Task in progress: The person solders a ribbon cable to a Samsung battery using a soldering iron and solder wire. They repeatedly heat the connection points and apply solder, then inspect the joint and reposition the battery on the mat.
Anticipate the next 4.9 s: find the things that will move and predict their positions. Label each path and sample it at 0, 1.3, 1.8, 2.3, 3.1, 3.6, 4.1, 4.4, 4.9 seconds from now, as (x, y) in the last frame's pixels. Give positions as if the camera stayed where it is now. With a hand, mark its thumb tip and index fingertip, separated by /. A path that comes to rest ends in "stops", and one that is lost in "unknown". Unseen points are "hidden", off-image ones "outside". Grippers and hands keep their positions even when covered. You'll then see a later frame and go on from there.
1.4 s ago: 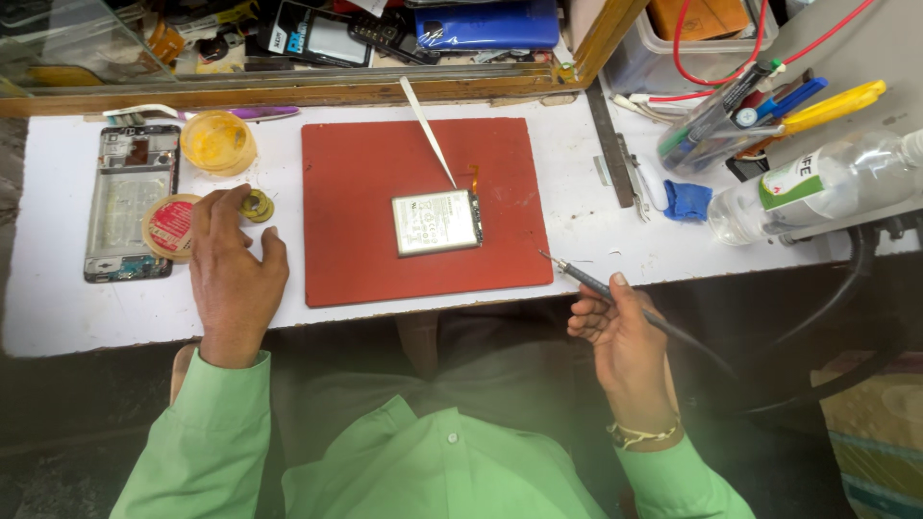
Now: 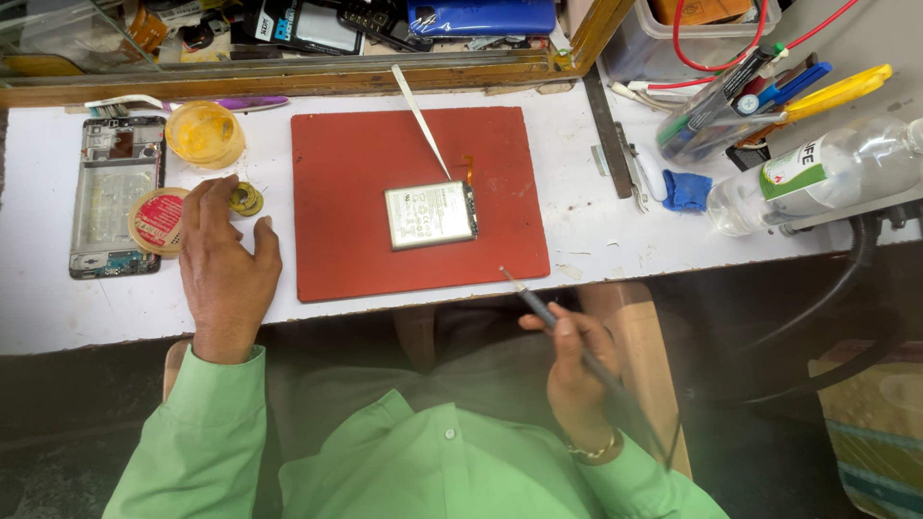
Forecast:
black soldering iron: (560, 330) (543, 277) (593, 270) (605, 247) (574, 205) (568, 227) (544, 246) stops
yellow solder wire spool: (245, 199) (456, 305) (530, 268) (538, 249) (466, 184) (445, 185) (444, 189) stops
left hand: (265, 225)/(234, 181) (472, 338)/(453, 269) (539, 464)/(526, 400) outside/(563, 421) (460, 192)/(469, 179) (439, 195)/(448, 175) (439, 198)/(450, 181) (439, 200)/(452, 178) (439, 200)/(448, 184)
right hand: (562, 322)/(551, 308) (522, 308)/(531, 288) (552, 278)/(582, 268) (562, 254)/(594, 240) (544, 209)/(560, 189) (558, 221)/(558, 205) (531, 242)/(533, 227) (527, 239)/(530, 223) (526, 231)/(531, 220)

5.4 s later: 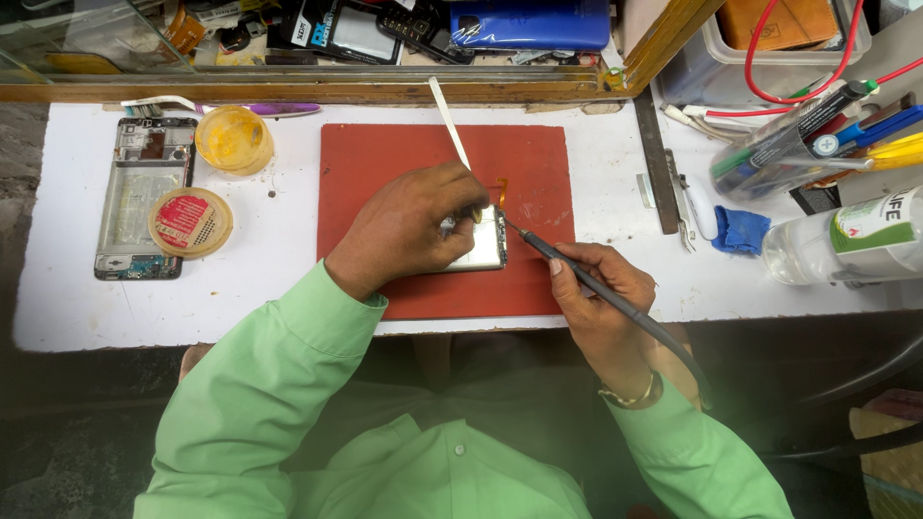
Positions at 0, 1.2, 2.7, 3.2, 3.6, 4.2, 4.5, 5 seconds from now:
yellow solder wire spool: (473, 215) (475, 218) (399, 153) (362, 165) (333, 165) (323, 165) stops
left hand: (467, 221)/(477, 207) (469, 225)/(483, 210) (409, 168)/(407, 149) (374, 177)/(361, 159) (348, 175)/(339, 157) (477, 188)/(467, 166) (498, 191)/(494, 181) (497, 188)/(492, 184)

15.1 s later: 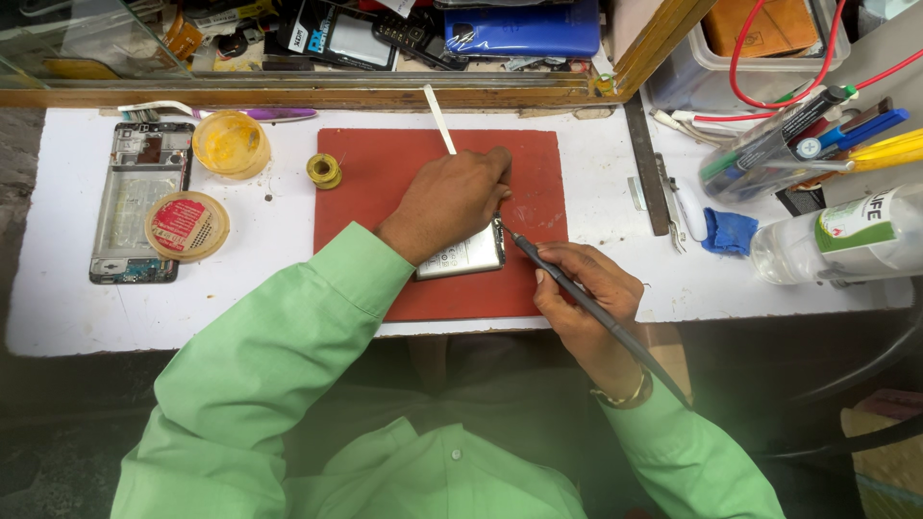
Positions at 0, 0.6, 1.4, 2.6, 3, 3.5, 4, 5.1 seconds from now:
black soldering iron: (564, 283) (564, 284) (579, 277) (582, 300) (567, 312) (558, 318) stops
silver phone battery with ribbon cable: (459, 242) (459, 242) (459, 242) (461, 241) (439, 254) (444, 256) stops
left hand: (508, 190)/(494, 179) (511, 191)/(496, 179) (512, 191)/(502, 176) (462, 283)/(454, 212) (436, 295)/(427, 231) (471, 296)/(472, 245) (473, 291)/(474, 244) (473, 292)/(464, 227)
right hand: (544, 270)/(544, 250) (542, 272)/(542, 252) (563, 270)/(567, 254) (566, 290)/(569, 274) (551, 301)/(551, 283) (540, 309)/(542, 290) (532, 309)/(534, 294) (536, 307)/(535, 290)

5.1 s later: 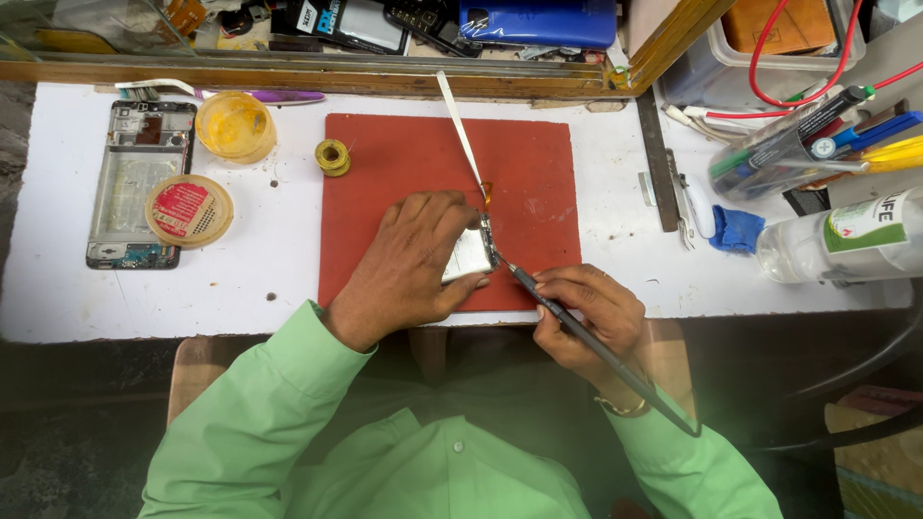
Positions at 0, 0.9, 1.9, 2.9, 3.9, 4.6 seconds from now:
black soldering iron: (561, 314) (561, 313) (589, 276) (597, 261) (626, 262) (615, 263)
yellow solder wire spool: (333, 157) (333, 157) (333, 157) (333, 157) (346, 163) (322, 273)
left hand: (481, 284)/(474, 218) (476, 280)/(468, 225) (474, 287)/(449, 231) (475, 277)/(457, 235) (374, 183)/(354, 148) (332, 277)/(348, 253)
right hand: (545, 301)/(545, 283) (545, 303)/(546, 283) (568, 274)/(568, 252) (549, 255)/(574, 241) (608, 254)/(609, 236) (609, 255)/(605, 225)

